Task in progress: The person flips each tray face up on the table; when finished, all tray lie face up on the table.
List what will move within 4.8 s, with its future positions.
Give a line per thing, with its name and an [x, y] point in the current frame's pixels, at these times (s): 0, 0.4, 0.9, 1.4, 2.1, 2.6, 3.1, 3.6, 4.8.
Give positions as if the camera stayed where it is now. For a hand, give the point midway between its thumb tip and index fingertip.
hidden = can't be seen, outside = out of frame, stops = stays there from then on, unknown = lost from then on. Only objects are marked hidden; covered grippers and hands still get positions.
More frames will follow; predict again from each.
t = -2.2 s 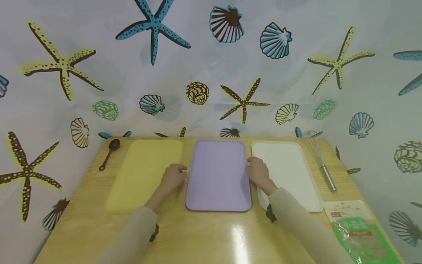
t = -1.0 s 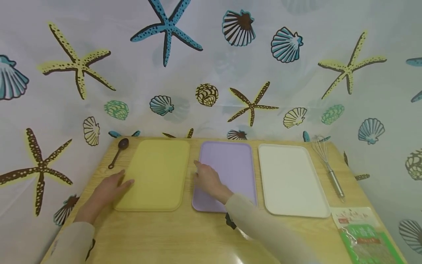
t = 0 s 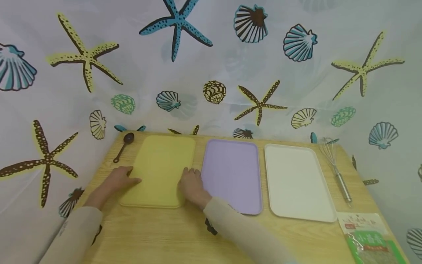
left hand: [134, 170] [134, 170] [134, 169] [133, 171] [132, 187] [133, 194] [134, 196] [133, 198] [148, 181]
right hand: [177, 173] [175, 175] [178, 169] [179, 162] [178, 160] [178, 159] [177, 157] [171, 151] [158, 141]

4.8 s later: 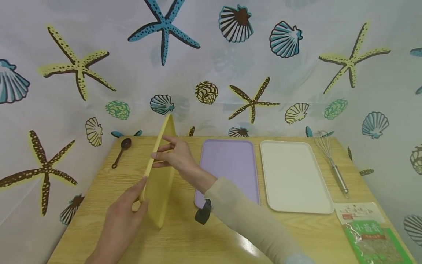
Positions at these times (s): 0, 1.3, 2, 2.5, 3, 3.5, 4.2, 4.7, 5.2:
yellow plastic tray: [160, 173] [146, 173] [145, 179] [144, 184] [144, 188] [147, 186] [148, 181] stops
left hand: [143, 183] [110, 181] [103, 182] [106, 176] [111, 175] [113, 177] [116, 175] [118, 172] [120, 171]
right hand: [152, 144] [166, 180] [170, 182] [172, 182] [173, 180] [175, 174] [174, 170] stops

